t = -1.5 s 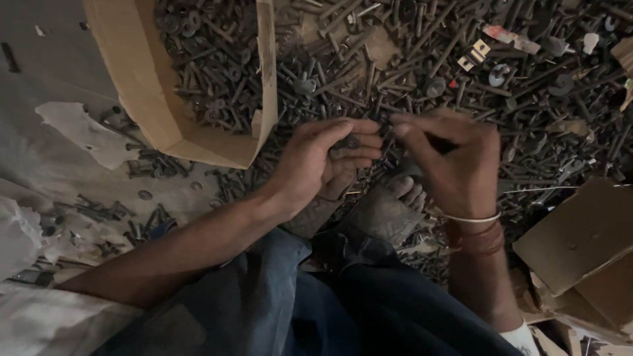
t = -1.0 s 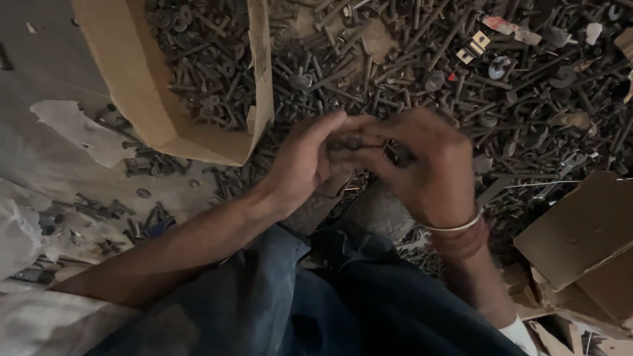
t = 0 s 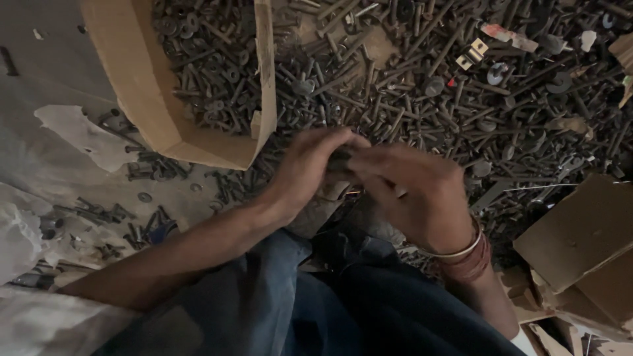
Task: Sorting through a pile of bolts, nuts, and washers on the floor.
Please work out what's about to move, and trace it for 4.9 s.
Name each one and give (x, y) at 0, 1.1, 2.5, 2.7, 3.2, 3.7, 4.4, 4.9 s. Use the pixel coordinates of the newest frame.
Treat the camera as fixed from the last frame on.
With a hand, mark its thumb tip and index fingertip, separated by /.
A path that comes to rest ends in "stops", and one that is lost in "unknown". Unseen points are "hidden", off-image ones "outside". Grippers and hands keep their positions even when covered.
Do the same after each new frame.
left hand: (343, 128)/(365, 150) (309, 84)/(320, 79) (352, 119)/(353, 118) (359, 119)/(351, 120) (351, 128)/(355, 123) (355, 128)/(350, 124) stops
right hand: (362, 179)/(358, 166) (350, 115)/(342, 76) (406, 121)/(417, 112) (357, 135)/(360, 121) (408, 152)/(416, 151) (376, 126)/(370, 117) (449, 142)/(456, 140) (403, 116)/(411, 98)

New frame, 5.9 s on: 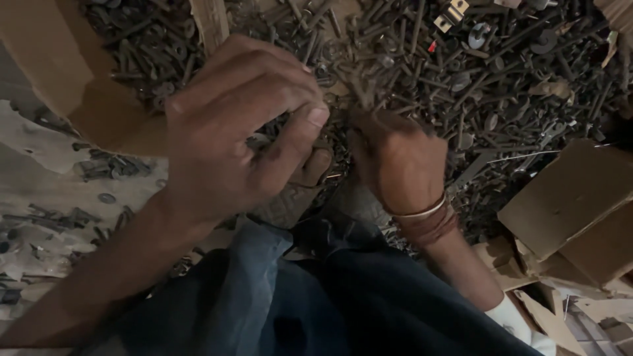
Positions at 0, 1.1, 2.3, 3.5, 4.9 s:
left hand: (323, 112)/(316, 109) (327, 114)/(319, 114) (325, 121)/(318, 117) (325, 121)/(318, 119) (315, 106)/(331, 86)
right hand: (358, 129)/(357, 99) (420, 100)/(427, 71) (358, 103)/(371, 70) (379, 86)/(383, 76) (389, 96)/(386, 83)

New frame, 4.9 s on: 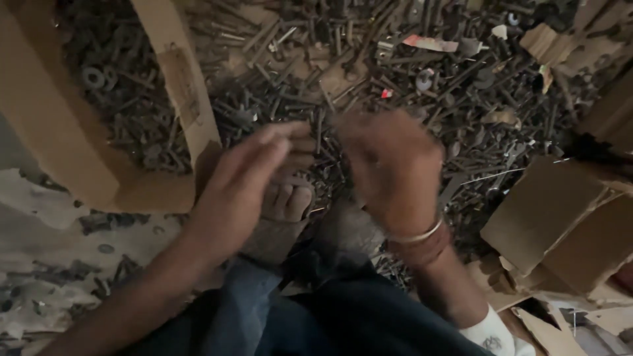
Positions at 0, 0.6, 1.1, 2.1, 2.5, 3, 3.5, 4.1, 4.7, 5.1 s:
left hand: (284, 149)/(300, 129) (283, 140)/(292, 168) (284, 144)/(297, 162) (283, 126)/(306, 136) (289, 130)/(306, 143) (291, 133)/(304, 147) (287, 132)/(303, 142) (289, 133)/(304, 144) (281, 122)/(304, 128) (267, 118)/(294, 124)
right hand: (347, 135)/(341, 125) (368, 32)/outside outside (363, 26)/(364, 7) (370, 22)/(359, 5) (348, 15)/outside (406, 5)/outside (348, 51)/(356, 35) (325, 90)/(332, 89) (356, 45)/(359, 37)

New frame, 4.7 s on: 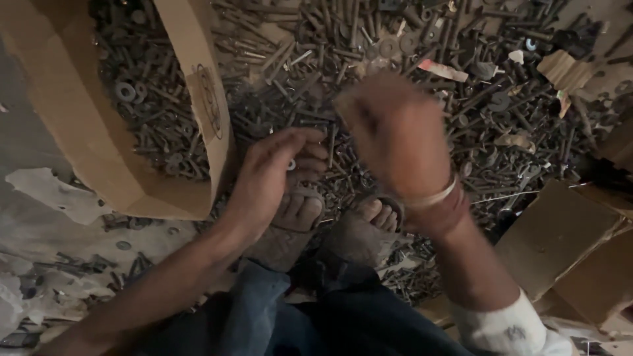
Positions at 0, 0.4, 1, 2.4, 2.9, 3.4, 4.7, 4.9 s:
left hand: (299, 136)/(320, 142) (286, 132)/(312, 138) (296, 137)/(319, 143) (300, 136)/(325, 143) (296, 137)/(319, 145) (298, 138)/(320, 146) (294, 138)/(320, 147) (292, 138)/(313, 146)
right hand: (343, 107)/(349, 106) (374, 66)/(377, 59) (372, 49)/(380, 35) (356, 111)/(358, 109) (313, 84)/(296, 73) (301, 82)/(285, 66) (324, 171)/(305, 157) (342, 115)/(329, 93)

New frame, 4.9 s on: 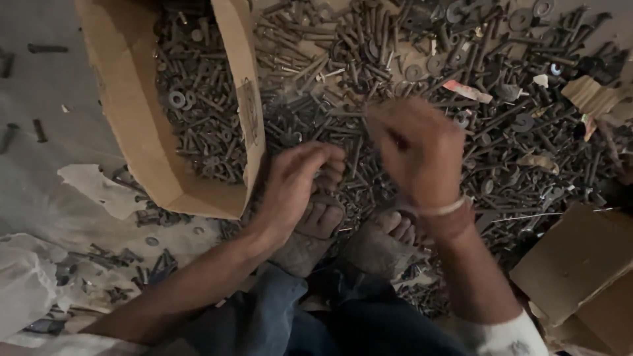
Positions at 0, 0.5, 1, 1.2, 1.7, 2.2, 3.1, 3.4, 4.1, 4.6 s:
right hand: (372, 131)/(363, 110) (387, 123)/(391, 118) (393, 121)/(377, 105) (392, 105)/(362, 83) (394, 111)/(361, 86) (417, 102)/(398, 70) (390, 79)/(395, 71) (380, 80)/(391, 74) (357, 154)/(351, 144) (387, 75)/(385, 28)

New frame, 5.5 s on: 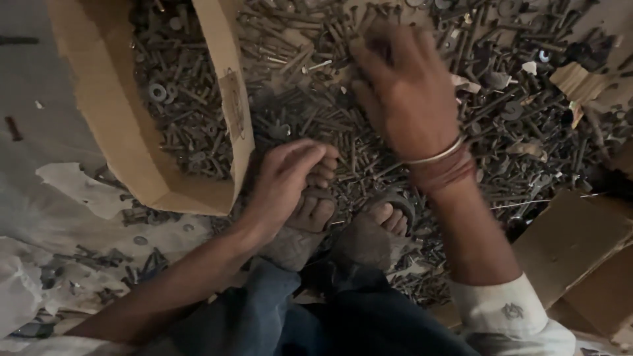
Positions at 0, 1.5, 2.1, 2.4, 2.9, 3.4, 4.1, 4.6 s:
open cardboard box of bolts and washers: (158, 94) (158, 94) (158, 94) (158, 94) (158, 94) (148, 98) (36, 50) outside
handful of small washers and nuts: hidden hidden (306, 169) (310, 158) (154, 187) hidden hidden hidden
small shiny metal nut: hidden hidden hidden (315, 160) (408, 126) (407, 128) hidden hidden
left hand: (314, 150)/(331, 152) (316, 147)/(332, 153) (311, 143)/(331, 147) (303, 134)/(334, 142) (133, 130)/(207, 159) (45, 82)/outside outside (31, 116)/(7, 104)
right hand: (365, 81)/(361, 45) (356, 80)/(363, 75) (361, 99)/(371, 91) (338, 186)/(322, 171) (420, 129)/(429, 123) (422, 127)/(430, 129) (410, 125)/(417, 119) (342, 143)/(335, 129)

